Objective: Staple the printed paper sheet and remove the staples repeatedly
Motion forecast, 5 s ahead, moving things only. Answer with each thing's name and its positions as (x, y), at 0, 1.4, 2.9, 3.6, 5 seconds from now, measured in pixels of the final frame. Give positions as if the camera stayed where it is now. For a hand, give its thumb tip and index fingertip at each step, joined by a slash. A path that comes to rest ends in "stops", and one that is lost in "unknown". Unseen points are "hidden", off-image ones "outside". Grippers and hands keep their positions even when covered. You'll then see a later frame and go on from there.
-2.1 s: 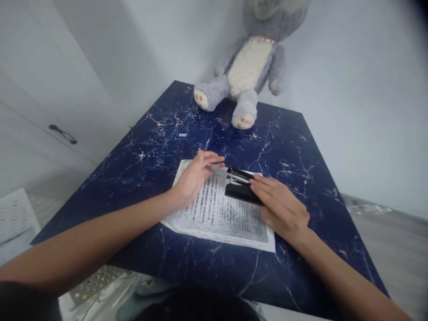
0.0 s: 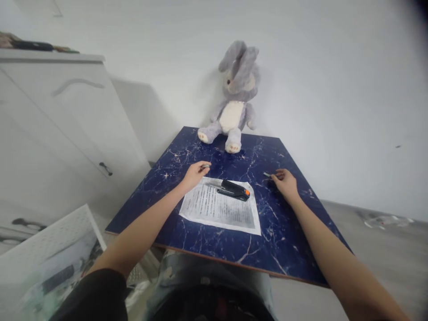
black stapler with orange button: (234, 190) (234, 190) (278, 181) (211, 171) (262, 197)
printed paper sheet: (221, 207) (221, 207) (281, 198) (207, 190) (214, 202)
small silver staple strip: (267, 175) (269, 176) (213, 156) stops
left hand: (207, 168)/(211, 166) (214, 187)/(218, 187) (216, 176)/(218, 178) (202, 166)/(205, 169) (229, 201)/(238, 195)
right hand: (271, 176)/(275, 173) (274, 176)/(274, 174) (276, 182)/(275, 183) (216, 172)/(213, 171) (256, 198)/(254, 195)

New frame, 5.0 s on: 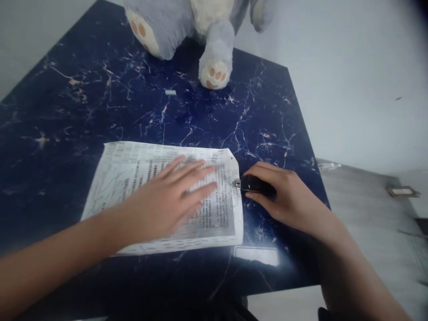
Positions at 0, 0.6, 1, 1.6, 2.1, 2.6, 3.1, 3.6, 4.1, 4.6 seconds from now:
black stapler with orange button: (257, 186) (248, 196) (241, 197) (267, 172) (185, 178) (192, 179) (195, 159) (193, 180) (199, 181) (203, 166)
left hand: (197, 201)/(216, 186) (201, 221)/(229, 209) (203, 223)/(228, 208) (203, 225)/(223, 219) (159, 151)/(178, 159) (140, 138)/(159, 150) (156, 139)/(165, 139) (139, 191)/(139, 176) (167, 231)/(182, 178) (163, 91)/(168, 81)
right hand: (249, 191)/(246, 185) (238, 202)/(229, 188) (227, 200)/(229, 195) (263, 180)/(263, 171) (178, 204)/(158, 171) (196, 207)/(175, 174) (215, 173)/(183, 167) (187, 200)/(190, 161) (215, 179)/(199, 174) (264, 132)/(259, 121)

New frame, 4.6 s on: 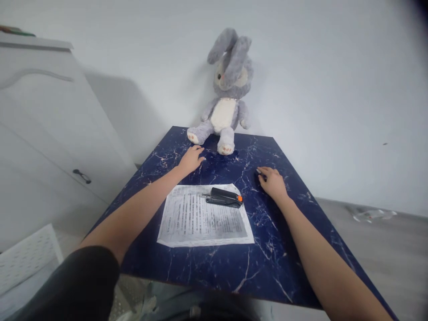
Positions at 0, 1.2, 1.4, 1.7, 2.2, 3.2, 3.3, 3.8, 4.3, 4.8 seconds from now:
black stapler with orange button: (225, 197) (222, 199) (222, 200) (221, 200) (221, 199) (224, 201) (224, 201) (225, 202) (223, 201) (221, 211)
left hand: (203, 159)/(206, 155) (207, 189)/(209, 188) (210, 192)/(211, 195) (205, 186)/(208, 189) (208, 191)/(210, 187) (210, 195)/(207, 192) (210, 196)/(207, 193) (209, 197)/(207, 194) (204, 197)/(208, 195) (214, 205)/(210, 200)
right hand: (261, 175)/(257, 169) (221, 199)/(215, 187) (221, 199)/(215, 187) (221, 199)/(216, 188) (220, 199)/(216, 187) (220, 198)/(216, 188) (220, 198)/(216, 188) (220, 198)/(216, 188) (221, 198)/(217, 189) (217, 210)/(210, 197)

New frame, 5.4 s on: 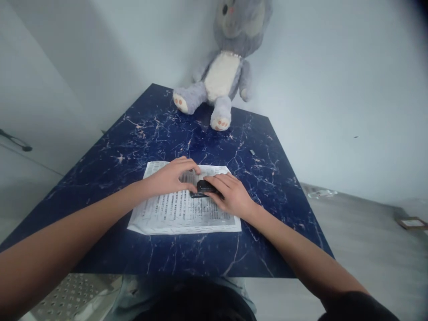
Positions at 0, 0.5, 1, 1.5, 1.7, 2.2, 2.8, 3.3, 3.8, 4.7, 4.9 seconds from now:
black stapler with orange button: (206, 189) (260, 175) (257, 181) (251, 182) (250, 185) (249, 187) (248, 188) (247, 188) (248, 187) (276, 166) (231, 179)
printed paper sheet: (187, 199) (193, 197) (190, 196) (190, 199) (188, 198) (185, 200) (185, 198) (192, 205) (195, 205) (202, 213) (202, 213)
left hand: (200, 187)/(201, 174) (195, 172)/(196, 170) (193, 169)/(195, 169) (194, 171)/(197, 170) (195, 171)/(198, 171) (193, 172)/(197, 172) (191, 171)/(197, 170) (196, 175)/(203, 174) (200, 176)/(207, 174) (200, 181)/(209, 178) (186, 175)/(205, 173)
right hand: (209, 193)/(205, 180) (258, 178)/(255, 168) (254, 182)/(249, 172) (251, 185)/(245, 174) (250, 189)/(243, 177) (245, 202)/(239, 194) (245, 200)/(233, 195) (251, 197)/(239, 196) (248, 191)/(240, 181) (274, 171)/(275, 161) (236, 184)/(232, 170)

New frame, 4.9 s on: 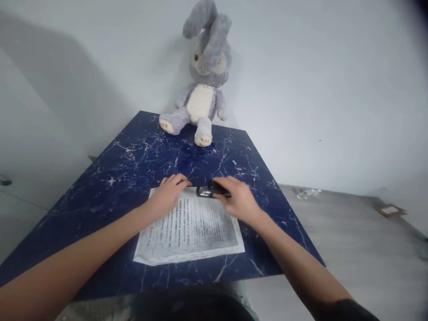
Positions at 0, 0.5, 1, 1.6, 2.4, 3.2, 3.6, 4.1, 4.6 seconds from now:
black stapler with orange button: (213, 190) (238, 202) (252, 184) (201, 172) (189, 188) (198, 205) (207, 200) (205, 201) (207, 198)
printed paper sheet: (191, 225) (226, 218) (248, 202) (209, 185) (178, 220) (188, 223) stops
left hand: (174, 192)/(191, 188) (167, 186)/(182, 184) (168, 185)/(180, 185) (193, 230)/(195, 234) (180, 204)/(185, 210) (178, 193)/(187, 189) (177, 193)/(187, 189) (171, 173)/(184, 181) (171, 170)/(183, 177)
right hand: (217, 194)/(212, 182) (240, 208)/(237, 195) (255, 183)/(252, 179) (192, 169)/(190, 168) (187, 196)/(185, 187) (202, 212)/(200, 202) (211, 202)/(209, 197) (217, 197)/(210, 192) (213, 201)/(205, 193)

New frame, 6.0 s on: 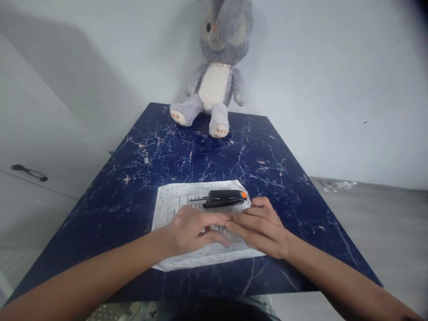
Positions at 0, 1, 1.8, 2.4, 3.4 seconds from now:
small silver staple strip: (146, 160) (183, 169) hidden hidden hidden
left hand: (226, 244)/(229, 222) (191, 174)/(191, 167) (206, 201)/(208, 203) stops
right hand: (239, 222)/(225, 226) (251, 176)/(246, 170) (235, 196)/(230, 192) stops

